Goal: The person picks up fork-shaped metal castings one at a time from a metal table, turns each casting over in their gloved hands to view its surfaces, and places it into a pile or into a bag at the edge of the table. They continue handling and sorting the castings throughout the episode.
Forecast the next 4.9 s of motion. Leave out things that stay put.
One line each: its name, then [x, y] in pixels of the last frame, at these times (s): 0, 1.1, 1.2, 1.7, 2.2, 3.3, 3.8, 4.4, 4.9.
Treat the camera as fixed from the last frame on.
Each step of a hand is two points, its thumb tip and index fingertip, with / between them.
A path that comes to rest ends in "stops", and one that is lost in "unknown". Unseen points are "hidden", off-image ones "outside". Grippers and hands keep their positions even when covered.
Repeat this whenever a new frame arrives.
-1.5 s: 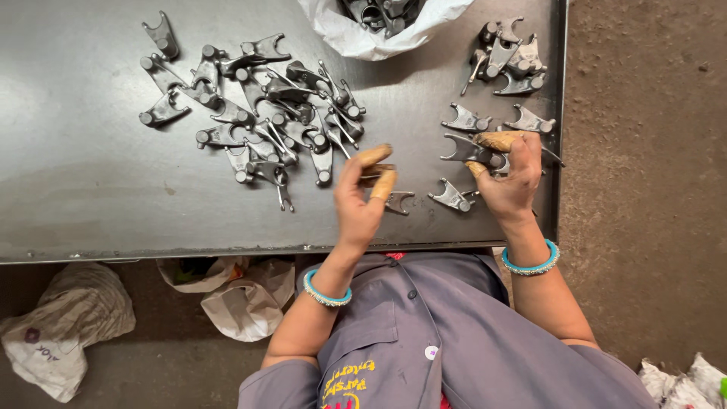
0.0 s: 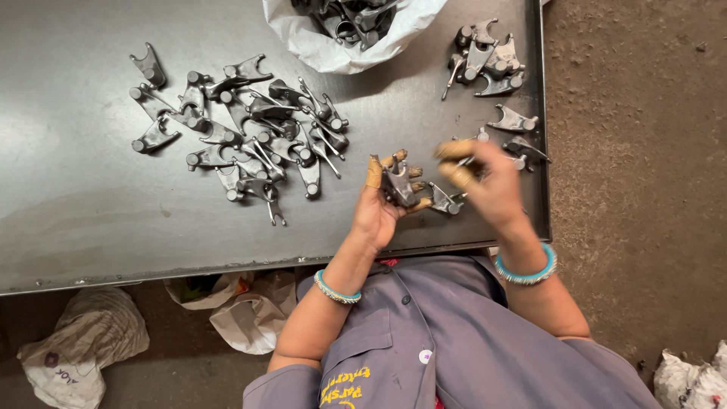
fork-shaped metal casting: [466, 162] [422, 176] [422, 178] [427, 186] [425, 187] hidden hidden hidden hidden
fork-shaped metal casting: hidden [460, 159] [461, 154] [421, 163] [413, 160] hidden hidden hidden hidden
fork-shaped metal casting: [513, 119] [513, 119] [513, 119] [511, 122] [469, 119] hidden hidden hidden hidden
fork-shaped metal casting: hidden hidden hidden [479, 157] [479, 157] [479, 157] [479, 157] [479, 157] [441, 137]
left hand: [371, 162]/[404, 154] [382, 152]/[412, 142] [384, 152]/[412, 142] [394, 158]/[421, 148] [391, 163]/[424, 148] [205, 233]/[212, 201] [105, 351]/[115, 329] [68, 329]/[98, 325] [13, 323]/[14, 297]
right hand: [443, 171]/[445, 151] [460, 171]/[472, 155] [461, 169]/[476, 154] [501, 136]/[521, 111] [480, 130]/[487, 119] [504, 170]/[535, 135] unknown

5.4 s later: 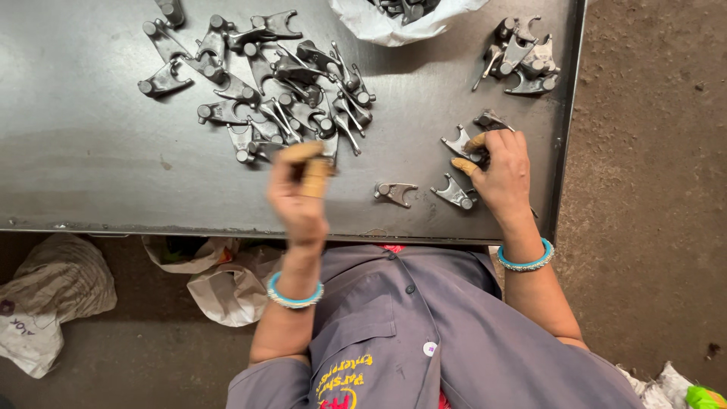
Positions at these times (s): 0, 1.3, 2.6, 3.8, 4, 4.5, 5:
fork-shaped metal casting: [463, 145] [431, 186] [432, 209] [433, 207] [440, 206] stops
fork-shaped metal casting: [492, 120] [492, 133] [442, 198] [441, 189] [446, 187] hidden hidden
fork-shaped metal casting: [515, 53] [515, 53] [497, 107] [503, 108] [489, 144] [451, 180] [452, 180]
fork-shaped metal casting: [530, 85] [530, 85] [530, 85] [530, 85] [530, 85] [518, 110] [516, 129]
left hand: [317, 163]/[317, 151] [416, 156]/[435, 156] [434, 175]/[453, 175] [425, 163]/[455, 157] [427, 163]/[454, 152] [423, 165]/[454, 167] [421, 163]/[459, 160]
right hand: [455, 163]/[474, 147] [478, 147]/[498, 142] [501, 140]/[530, 132] [511, 106]/[518, 87] [507, 136]/[502, 121] [511, 130]/[531, 118] [543, 122]/[526, 127]

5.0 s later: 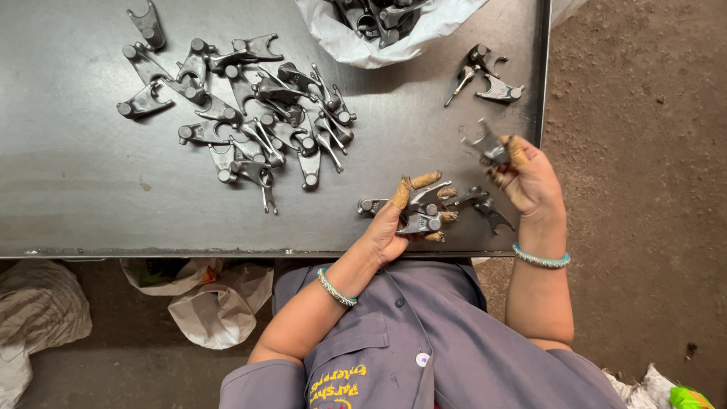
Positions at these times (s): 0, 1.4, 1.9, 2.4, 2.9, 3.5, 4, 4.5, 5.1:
fork-shaped metal casting: [500, 90] [422, 204] hidden hidden hidden hidden hidden hidden hidden
fork-shaped metal casting: [460, 84] [460, 84] [459, 100] [479, 134] [413, 200] [412, 200] hidden hidden hidden
fork-shaped metal casting: [485, 59] [485, 59] [477, 87] [502, 120] [496, 123] [486, 145] hidden hidden hidden
left hand: [400, 180]/[437, 175] [401, 195]/[428, 179] [408, 198]/[419, 178] [416, 205]/[425, 186] [417, 205]/[425, 184] [418, 207]/[422, 182] [406, 191]/[423, 169] [224, 262]/[236, 212] [98, 304]/[116, 320]
right hand: [514, 139]/[499, 143] [458, 145]/[464, 142] [466, 107]/[471, 77] [491, 150]/[512, 127] [445, 200]/[460, 177] [481, 164]/[493, 153] [408, 222]/[414, 194] [365, 216]/[372, 175] [392, 189]/[397, 181]

